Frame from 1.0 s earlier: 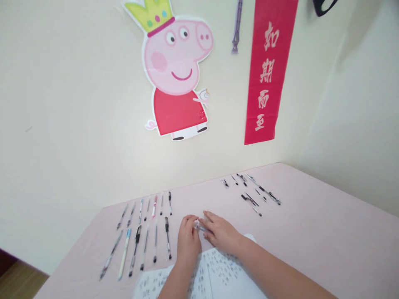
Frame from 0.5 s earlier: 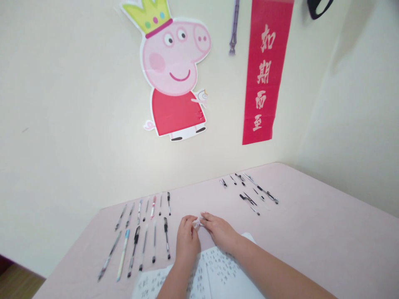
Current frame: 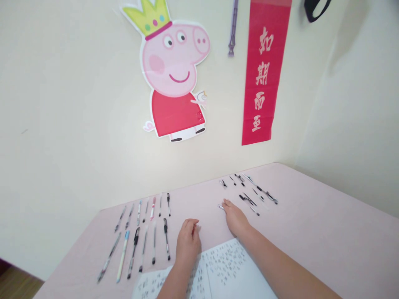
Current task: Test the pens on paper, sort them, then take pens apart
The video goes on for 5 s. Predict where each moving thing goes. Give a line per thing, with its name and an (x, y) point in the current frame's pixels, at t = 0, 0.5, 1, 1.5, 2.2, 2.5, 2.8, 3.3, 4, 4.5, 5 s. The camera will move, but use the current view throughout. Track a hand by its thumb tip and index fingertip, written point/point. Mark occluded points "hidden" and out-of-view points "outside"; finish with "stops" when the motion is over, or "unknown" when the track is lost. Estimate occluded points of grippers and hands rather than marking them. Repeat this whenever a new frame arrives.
disassembled clear and black pen: (223, 208) (231, 204) (231, 204) (231, 204) (231, 204) (231, 205) (233, 205) (237, 206) stops
clear pen with black grip: (166, 238) (166, 238) (166, 238) (166, 238) (166, 238) (166, 238) (166, 238) (166, 238) (165, 222) (193, 222) (201, 221)
clear pen cap with black clip: (165, 222) (165, 222) (165, 222) (165, 222) (165, 222) (165, 222) (165, 222) (165, 222) (182, 217) (194, 213) (204, 213)
left hand: (194, 229)/(200, 224) (199, 229)/(202, 226) (199, 230)/(202, 226) (199, 230)/(202, 225) (199, 229)/(203, 226) (199, 230)/(203, 226) (199, 230)/(203, 226) (188, 229)/(190, 222) (167, 231)/(168, 219) (190, 226)/(190, 214) (201, 228)/(200, 218)
right hand: (227, 210)/(221, 204) (236, 207)/(230, 200) (235, 206)/(229, 199) (232, 205)/(230, 202) (233, 203)/(234, 204) (233, 203)/(234, 203) (223, 210)/(220, 207) (207, 234)/(206, 236) (207, 232)/(206, 235) (206, 232)/(206, 234) (207, 220)/(205, 216)

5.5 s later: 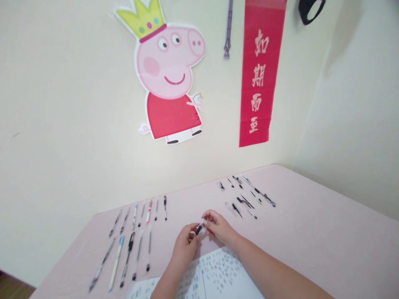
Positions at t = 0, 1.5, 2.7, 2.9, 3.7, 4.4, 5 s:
clear pen with black grip: (197, 232) (192, 238) (192, 237) (191, 236) (191, 235) stops
clear pen cap with black clip: (203, 223) (200, 230) (206, 222) (208, 221) (205, 224) (208, 231) (208, 228)
left hand: (200, 236)/(200, 226) (198, 233)/(202, 234) (195, 235)/(197, 232) (194, 235)/(195, 235) (194, 234)/(198, 232) stops
right hand: (202, 222)/(202, 220) (198, 232)/(200, 229) (206, 221)/(206, 220) (210, 220)/(208, 217) (208, 222)/(204, 221) (202, 231)/(200, 235) (204, 231)/(201, 232)

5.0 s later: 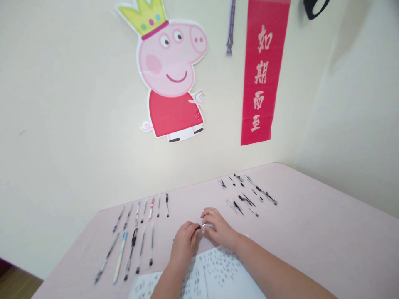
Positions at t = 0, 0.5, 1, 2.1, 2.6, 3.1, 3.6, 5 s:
clear pen with black grip: (195, 229) (195, 229) (196, 229) (195, 230) (191, 229) (192, 228) (193, 229) (187, 226)
black ink refill: hidden hidden hidden hidden hidden (201, 222) (204, 221) (211, 209)
left hand: (198, 230)/(202, 229) (198, 230)/(202, 229) (199, 230)/(203, 229) (198, 230)/(202, 229) (193, 230)/(198, 227) (193, 230)/(198, 227) (194, 230)/(199, 226) (188, 227)/(192, 224)
right hand: (205, 228)/(202, 229) (205, 226)/(203, 228) (204, 226)/(204, 229) (205, 228)/(203, 227) (209, 224)/(206, 223) (209, 225)/(205, 226) (205, 227)/(201, 222) (218, 204)/(217, 207)

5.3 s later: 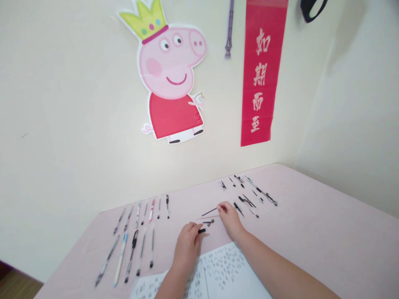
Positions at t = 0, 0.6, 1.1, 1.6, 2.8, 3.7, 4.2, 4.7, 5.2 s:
clear pen with black grip: (199, 232) (204, 237) (206, 235) (203, 230) (202, 227) (198, 220) (207, 194) (211, 186) (211, 186)
black ink refill: (211, 211) (208, 217) (207, 217) (209, 218) (208, 220) (203, 213) (204, 192) (209, 185) (209, 184)
left hand: (199, 234)/(204, 226) (199, 241)/(203, 235) (195, 236)/(200, 238) (197, 233)/(203, 232) (193, 229)/(197, 225) stops
right hand: (218, 207)/(217, 210) (218, 215)/(216, 218) (216, 216)/(212, 219) (211, 220)/(207, 217) (209, 225)/(203, 221) (206, 220)/(199, 217) (209, 195)/(207, 192) (213, 189)/(211, 187) (212, 190)/(210, 185)

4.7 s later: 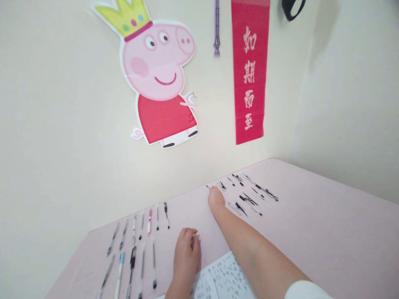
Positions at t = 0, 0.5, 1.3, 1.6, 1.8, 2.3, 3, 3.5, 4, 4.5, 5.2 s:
clear pen with black grip: (166, 214) (166, 214) (166, 214) (166, 214) (166, 214) (166, 214) (171, 213) (185, 222) (207, 235) (203, 243) (200, 243)
left hand: (196, 237)/(199, 235) (196, 237)/(199, 236) (192, 243)/(197, 243) (192, 244)/(197, 243) (192, 244)/(197, 244) (180, 229)/(180, 222) (178, 220)/(175, 221) (181, 234)/(185, 232) (201, 250)/(207, 235) (203, 244)/(206, 240) (202, 243)/(204, 240)
right hand: (213, 191)/(210, 189) (212, 192)/(210, 187) (200, 262)/(196, 239) (202, 267)/(193, 247) (201, 266)/(193, 248) (201, 267)/(194, 250) (201, 266)/(194, 250) (201, 262)/(194, 247) (214, 218)/(212, 219) (206, 228)/(209, 234) (205, 233)/(204, 233)

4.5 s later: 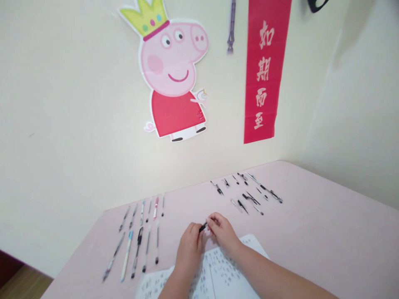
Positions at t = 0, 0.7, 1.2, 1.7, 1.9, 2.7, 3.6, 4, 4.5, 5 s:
right hand: (206, 218)/(208, 224) (204, 222)/(203, 222) (203, 223)/(203, 226) (203, 224)/(203, 227) (203, 224)/(203, 227) (211, 217)/(209, 220) (210, 229)/(207, 223) (208, 222)/(206, 222) (204, 227)/(204, 231) (205, 222)/(206, 234)

